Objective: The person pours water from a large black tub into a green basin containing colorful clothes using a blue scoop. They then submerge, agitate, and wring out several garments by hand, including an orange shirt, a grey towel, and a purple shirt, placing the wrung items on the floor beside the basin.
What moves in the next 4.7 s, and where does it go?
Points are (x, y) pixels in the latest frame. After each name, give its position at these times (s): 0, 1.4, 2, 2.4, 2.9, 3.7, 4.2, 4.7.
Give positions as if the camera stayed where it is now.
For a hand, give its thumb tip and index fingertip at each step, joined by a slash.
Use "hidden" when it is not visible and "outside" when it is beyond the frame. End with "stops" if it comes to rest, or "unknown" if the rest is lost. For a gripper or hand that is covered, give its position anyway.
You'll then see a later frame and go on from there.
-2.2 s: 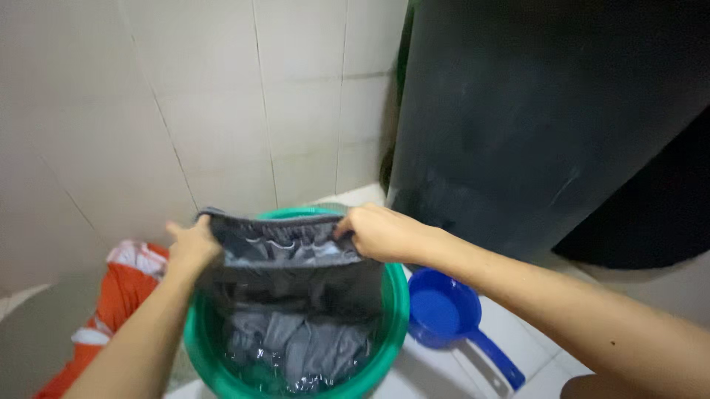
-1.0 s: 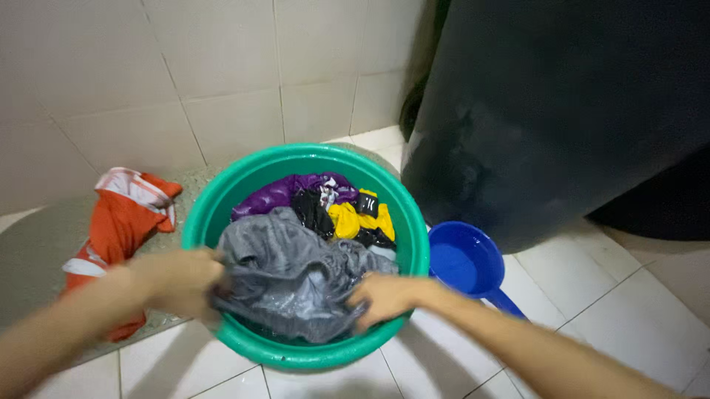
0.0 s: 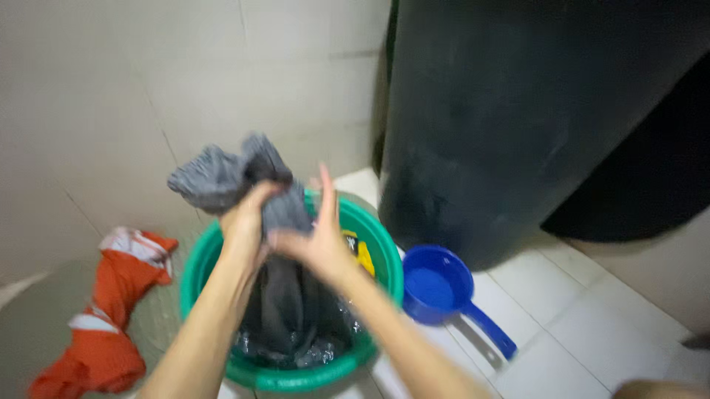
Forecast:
grey shorts: (272, 249) (245, 189) (295, 260) (278, 294) (255, 326) (255, 288) (287, 278) (287, 286)
left hand: (262, 179)/(268, 178) (265, 238)/(302, 226) (217, 217)/(252, 202) (272, 261)/(300, 244) (239, 306)/(274, 283) (258, 279)/(287, 254) (224, 287)/(242, 255) (220, 270)/(252, 240)
right hand: (265, 237)/(315, 173) (281, 122)/(239, 121) (365, 246)/(347, 250) (308, 317)/(285, 306) outside/(251, 380) (214, 353)/(216, 267) (378, 224)/(378, 232) (379, 278)/(363, 304)

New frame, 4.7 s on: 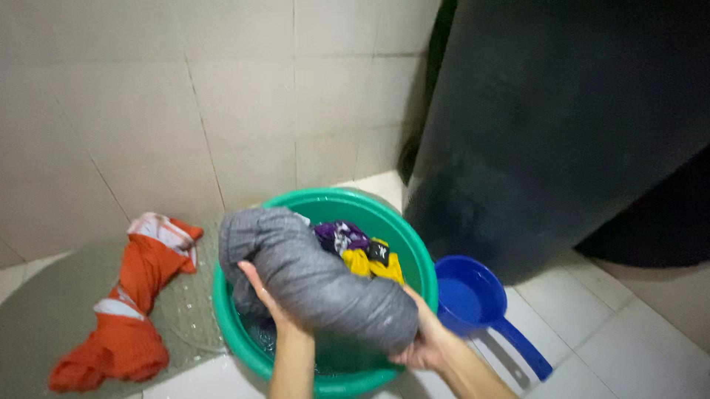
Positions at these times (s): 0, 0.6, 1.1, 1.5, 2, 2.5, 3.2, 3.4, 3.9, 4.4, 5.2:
grey shorts: (311, 283) (296, 284) (271, 330) (278, 304) (326, 262) (258, 269) (183, 277) (193, 287) (199, 278) stops
purple patterned garment: (342, 236) (342, 236) (342, 236) (342, 236) (342, 236) (342, 236) (342, 236) (342, 236) (299, 303) (367, 264) (356, 280)
left hand: (245, 261)/(278, 233) (258, 251)/(289, 234) (256, 278)/(282, 262) (269, 282)/(292, 272) (272, 243)/(287, 238) (232, 255)/(235, 247) (172, 291)/(177, 328) (188, 305)/(213, 302) (204, 309)/(173, 309) (304, 289)/(297, 291) (307, 309)/(283, 277)
right hand: (403, 281)/(386, 307) (341, 316)/(324, 316) outside/(252, 382) outside (418, 243)/(432, 236) (372, 240)/(355, 263) (255, 276)/(268, 262) (309, 310)/(324, 293) (329, 364)/(321, 348) (335, 159)/(343, 162) (342, 346)/(322, 308)

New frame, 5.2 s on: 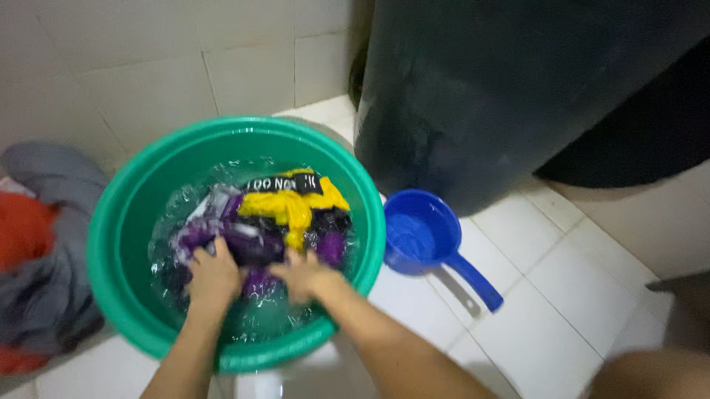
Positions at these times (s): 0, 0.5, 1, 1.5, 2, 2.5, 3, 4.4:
purple patterned garment: (238, 244) (255, 275) (183, 182) (179, 252) (219, 278) (245, 288) (161, 300) (7, 250)
black garment: (327, 224) (327, 224) (327, 224) (327, 224) (327, 224) (327, 224) (327, 224) (270, 269)
left hand: (247, 274)/(217, 241) (248, 266)/(237, 264) (47, 57)/(20, 84) (197, 199)/(225, 201) (198, 264)/(221, 240) (215, 260)/(265, 252) (193, 244)/(233, 237) (35, 267)/(12, 276)
right hand: (287, 310)/(264, 271) (262, 308)/(270, 244) (235, 218)/(240, 201) (224, 198)/(204, 179) (285, 227)/(280, 221) (282, 212)/(272, 211) (178, 265)/(201, 228) (258, 277)/(282, 243)

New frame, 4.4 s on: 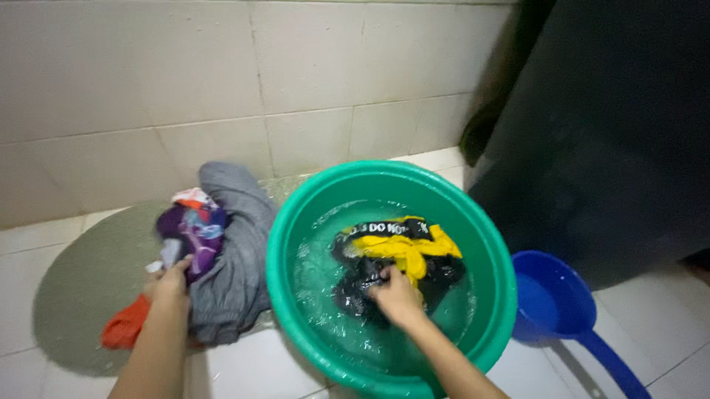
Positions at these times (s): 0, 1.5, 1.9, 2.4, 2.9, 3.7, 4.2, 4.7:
purple patterned garment: (194, 235) (301, 275) (301, 275) (301, 275) (301, 275) hidden hidden hidden
black garment: (372, 288) (367, 237) (377, 232) (346, 254) (379, 245) (487, 293) (487, 293) (419, 288)
yellow underwear with black waistband: (402, 244) (403, 245) (440, 285) stops
green plastic basin: (390, 279) (390, 279) (390, 279) (390, 279) (390, 279) (373, 263) (411, 261) (409, 266)
left hand: (191, 250)/(173, 254) (300, 129)/(310, 140) (312, 129)/(323, 155) (297, 185)/(305, 188) (254, 200)/(245, 179) (285, 267)/(270, 253) (327, 259)/(302, 233) (386, 303)/(385, 286)
right hand: (360, 293)/(381, 266) (455, 197)/(453, 179) (359, 196)/(350, 209) (315, 296)/(342, 256) (430, 191)/(425, 210) (485, 286)/(512, 252) (504, 293)/(534, 250) (561, 292)/(588, 283)

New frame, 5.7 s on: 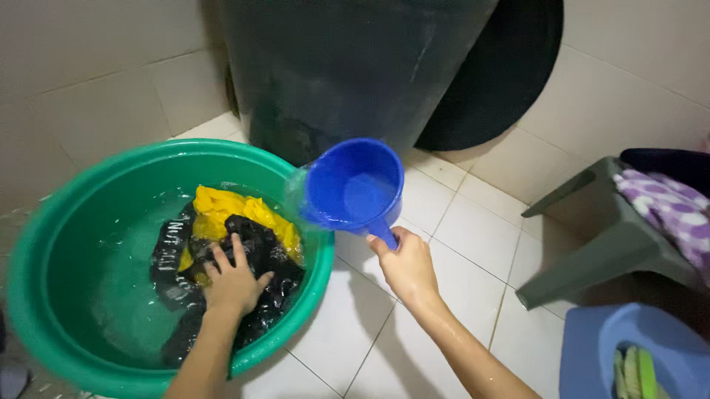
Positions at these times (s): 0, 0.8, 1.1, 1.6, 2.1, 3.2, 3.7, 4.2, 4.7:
black garment: (250, 283) (233, 292) (243, 281) (194, 178) (168, 265) (63, 221) (23, 298) (7, 230) (150, 284)
blue plastic scoop: (355, 186) (320, 149) (385, 227) (351, 239) stops
left hand: (272, 276)/(231, 233) (260, 264)/(229, 238) (250, 222)/(238, 228) (144, 90)/(157, 139) (122, 265)/(98, 259) (122, 209)/(110, 187) (147, 196)/(143, 187) outside (141, 288)/(117, 264)
right hand: (370, 235)/(380, 247) (343, 239)/(354, 225) (380, 258)/(383, 270) (260, 232)/(274, 205) (248, 244)/(260, 189) (198, 183)/(216, 189) (153, 212)/(139, 163) (239, 172)/(243, 166) (223, 295)/(210, 264)

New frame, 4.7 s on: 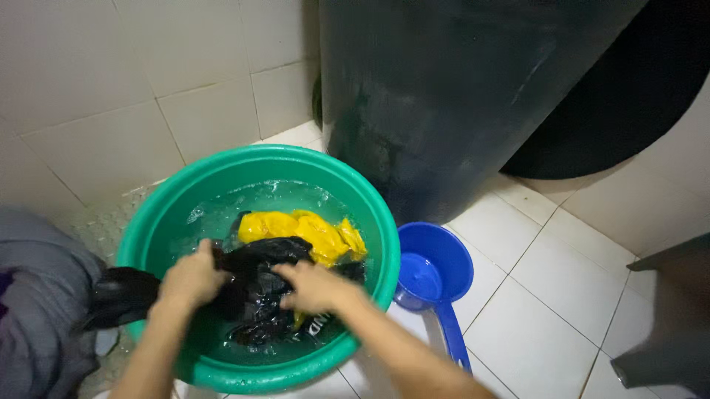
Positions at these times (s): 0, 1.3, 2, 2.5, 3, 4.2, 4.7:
black garment: (238, 288) (225, 218) (255, 261) (284, 218) (234, 254) (139, 254) (107, 243)
yellow underwear with black waistband: (302, 238) (302, 238) (302, 238) (302, 238) (302, 238) (285, 256) (251, 244)
left hand: (220, 276)/(204, 250) (196, 229)/(232, 256) (211, 262)/(229, 252) (215, 267)/(269, 277) (200, 239)/(211, 233) (146, 272)/(113, 281) (194, 276)/(183, 244)
right hand: (289, 299)/(281, 265) (215, 205)/(184, 185) (303, 251)/(276, 250) (308, 173)/(284, 165) (244, 216)/(252, 210) (314, 333)/(316, 288) (238, 165)/(236, 167)

